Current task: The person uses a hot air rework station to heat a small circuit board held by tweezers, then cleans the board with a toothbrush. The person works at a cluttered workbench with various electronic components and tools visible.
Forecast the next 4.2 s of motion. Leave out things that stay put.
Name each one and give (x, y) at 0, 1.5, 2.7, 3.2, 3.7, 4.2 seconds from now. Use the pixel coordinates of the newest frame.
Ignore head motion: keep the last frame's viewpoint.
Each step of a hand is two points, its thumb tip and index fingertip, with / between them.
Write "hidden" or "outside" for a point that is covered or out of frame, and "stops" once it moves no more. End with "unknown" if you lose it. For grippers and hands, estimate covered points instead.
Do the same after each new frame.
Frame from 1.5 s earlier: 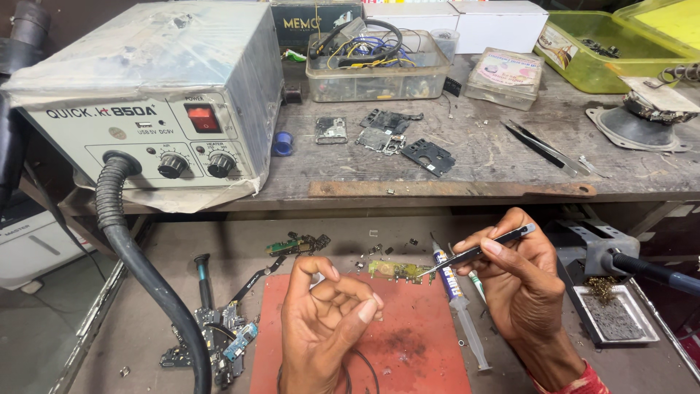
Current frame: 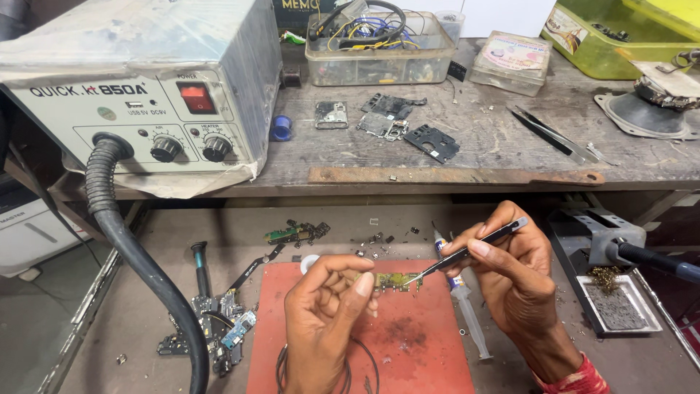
silver metal tweezers: (467, 252) (484, 253) (484, 294) (482, 296) (479, 297) (495, 289)
left hand: (366, 281)/(370, 266) (369, 285)/(362, 278) stops
right hand: (482, 243)/(488, 233) (495, 256)/(493, 241) (476, 290)/(490, 293) (477, 289)/(490, 290) (470, 293)/(484, 293) (486, 281)/(497, 283)

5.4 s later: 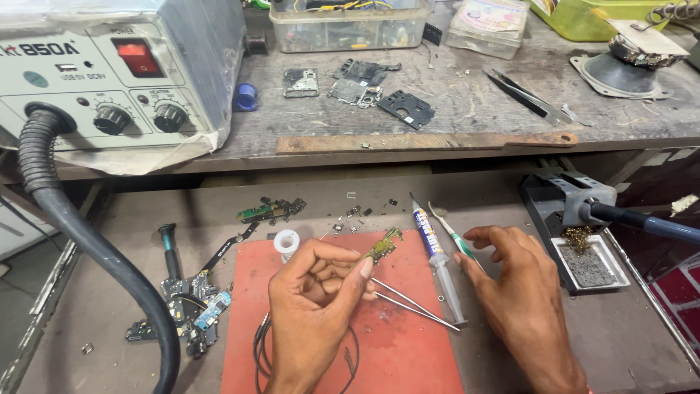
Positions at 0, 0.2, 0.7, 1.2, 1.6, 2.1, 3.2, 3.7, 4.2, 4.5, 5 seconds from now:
small green-yellow circuit board: (381, 248) (382, 249) (373, 247) (357, 240) (335, 237) (334, 241) (330, 248) (335, 250) (332, 251) (334, 249) (328, 248)
white and green toothbrush: (463, 246) (461, 249) (470, 233) (405, 255) (386, 256) (387, 260) (381, 269) (386, 268) (379, 269) (379, 264) (364, 273)
left hand: (366, 267)/(360, 261) (369, 271)/(360, 265) (365, 270)/(356, 258) (351, 260)/(350, 235) (321, 252)/(330, 238) (315, 253)/(327, 241) (310, 256)/(324, 237) stops
right hand: (459, 258)/(471, 238) (463, 260)/(472, 243) (476, 250)/(472, 247) (414, 266)/(407, 256) (393, 265)/(375, 240) (394, 269)/(379, 246) (388, 281)/(366, 237) (391, 280)/(374, 235) (384, 282)/(368, 236) (383, 278)/(369, 233) (376, 281)/(361, 237)

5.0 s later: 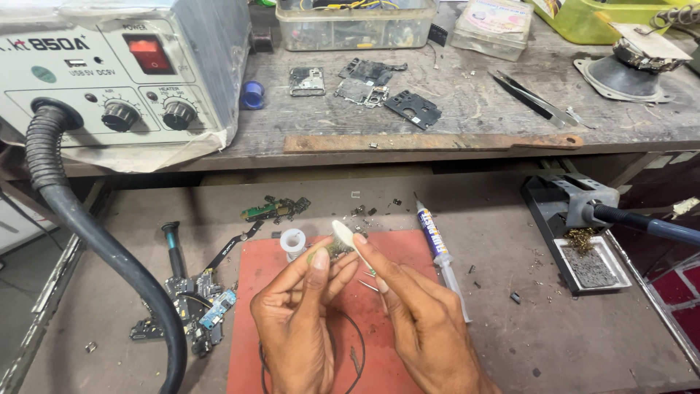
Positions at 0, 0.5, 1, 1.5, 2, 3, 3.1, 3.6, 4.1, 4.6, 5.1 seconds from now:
small green-yellow circuit board: (338, 247) (342, 247) (345, 248) (342, 245) (343, 246) (344, 230) (344, 230) (343, 220) stops
white and green toothbrush: (373, 273) (383, 262) (391, 254) (390, 258) (384, 262) (377, 266) (380, 265) (368, 275) (372, 280) (376, 275) (373, 284)
left hand: (320, 259)/(331, 239) (324, 260)/(333, 240) (323, 257)/(334, 239) (320, 257)/(332, 238) (325, 254)/(336, 236) (323, 245)/(339, 224) (326, 248)/(337, 225) (322, 251)/(323, 231) (321, 250)/(321, 230) (321, 251)/(317, 231) (318, 254)/(316, 234)
right hand: (386, 281)/(371, 237) (391, 279)/(376, 232) (395, 262)/(388, 218) (392, 267)/(385, 222) (390, 270)/(381, 224) (382, 275)/(374, 229) (383, 274)/(375, 227) (377, 287)/(367, 241) (384, 294)/(368, 247) (389, 294)/(370, 245) (388, 298)/(367, 250)

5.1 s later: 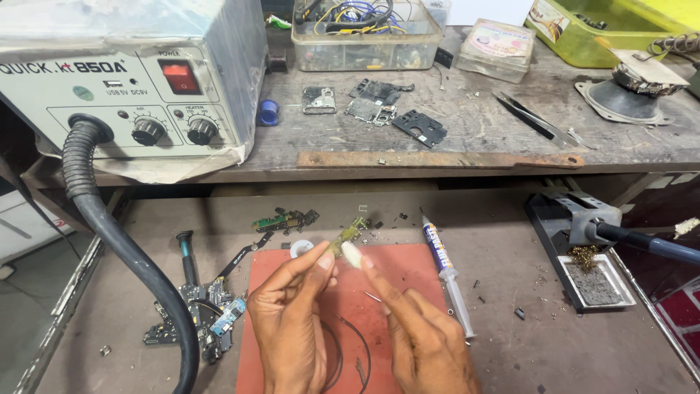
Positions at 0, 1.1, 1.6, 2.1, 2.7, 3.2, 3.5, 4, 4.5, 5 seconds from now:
small green-yellow circuit board: (347, 235) (343, 234) (344, 233) (345, 235) (351, 245) (353, 242) (355, 239) (353, 246) (353, 247) (359, 257)
white and green toothbrush: (378, 294) (389, 279) (379, 289) (379, 284) (388, 277) (376, 286) (370, 291) (387, 274) (384, 281) (385, 285)
left hand: (325, 264)/(324, 244) (322, 264)/(324, 243) (322, 265)/(322, 244) (331, 268)/(329, 247) (337, 270)/(337, 249) (336, 270)/(337, 249) (335, 271)/(337, 250) (336, 273)/(337, 251) (338, 272)/(338, 251) (342, 280)/(343, 261)
right hand: (393, 309)/(373, 261) (396, 289)/(384, 242) (387, 301)/(370, 255) (388, 295)/(372, 249) (396, 288)/(381, 240) (389, 294)/(375, 249) (385, 298)/(372, 254) (393, 287)/(383, 249) (394, 288)/(383, 248) (392, 295)/(381, 256)

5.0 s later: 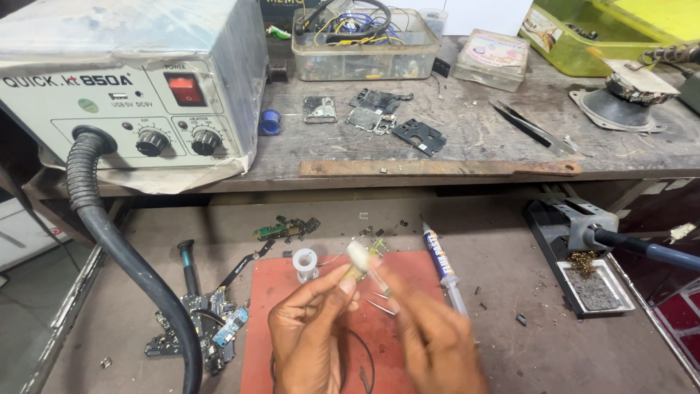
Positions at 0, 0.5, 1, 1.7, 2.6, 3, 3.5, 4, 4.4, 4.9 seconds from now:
small green-yellow circuit board: (361, 265) (360, 263) (360, 262) (354, 263) (355, 257) (358, 251) (354, 252) (363, 273) (366, 278) (356, 286)
white and green toothbrush: (387, 293) (391, 287) (397, 289) (390, 291) (380, 293) (374, 302) (376, 305) (420, 279) (423, 275) (426, 275)
left hand: (344, 288)/(345, 269) (344, 287)/(344, 267) (343, 284)/(344, 264) (339, 287)/(339, 267) (338, 283)/(339, 263) (337, 281)/(338, 262) (332, 282)/(332, 260) (345, 284)/(337, 261) (359, 290)/(342, 254) (369, 290)/(360, 262)
right hand: (394, 302)/(383, 264) (402, 297)/(388, 258) (405, 300)/(391, 261) (399, 303)/(385, 262) (390, 299)/(378, 257) (385, 305)/(377, 264) (382, 314)/(372, 270) (408, 285)/(396, 280) (403, 283)/(396, 279) (399, 285)/(393, 279)

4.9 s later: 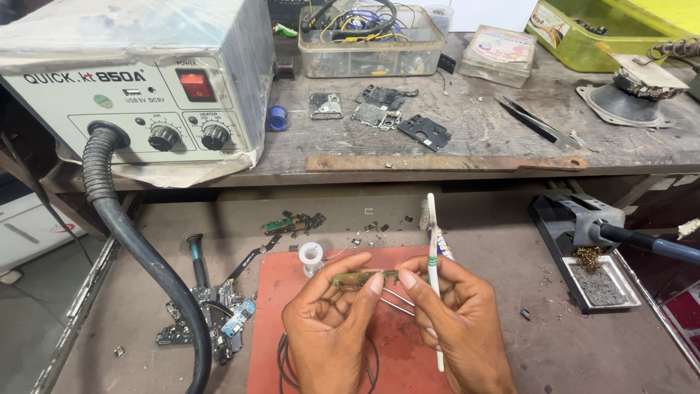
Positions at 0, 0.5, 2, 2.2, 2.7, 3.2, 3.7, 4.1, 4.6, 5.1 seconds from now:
white and green toothbrush: (433, 269) (438, 270) (447, 268) (446, 269) (449, 268) (453, 268) (462, 267) (457, 270) (452, 273) (449, 271)
left hand: (377, 283)/(368, 256) (381, 285)/(372, 254) (383, 284)/(374, 250) (383, 286)/(374, 252) (386, 287)/(377, 252) (389, 286)/(377, 249) (379, 282)/(369, 247) (379, 282)/(369, 248) (377, 282)/(368, 251) (363, 273)/(372, 253)
right hand: (407, 279)/(401, 273) (408, 282)/(404, 278) (412, 282)/(406, 279) (411, 282)/(406, 280) (410, 282)/(409, 281) (412, 281)/(412, 280) (439, 274)/(425, 279) (418, 280)/(418, 284) (420, 280)/(409, 277) (434, 272)/(424, 285)

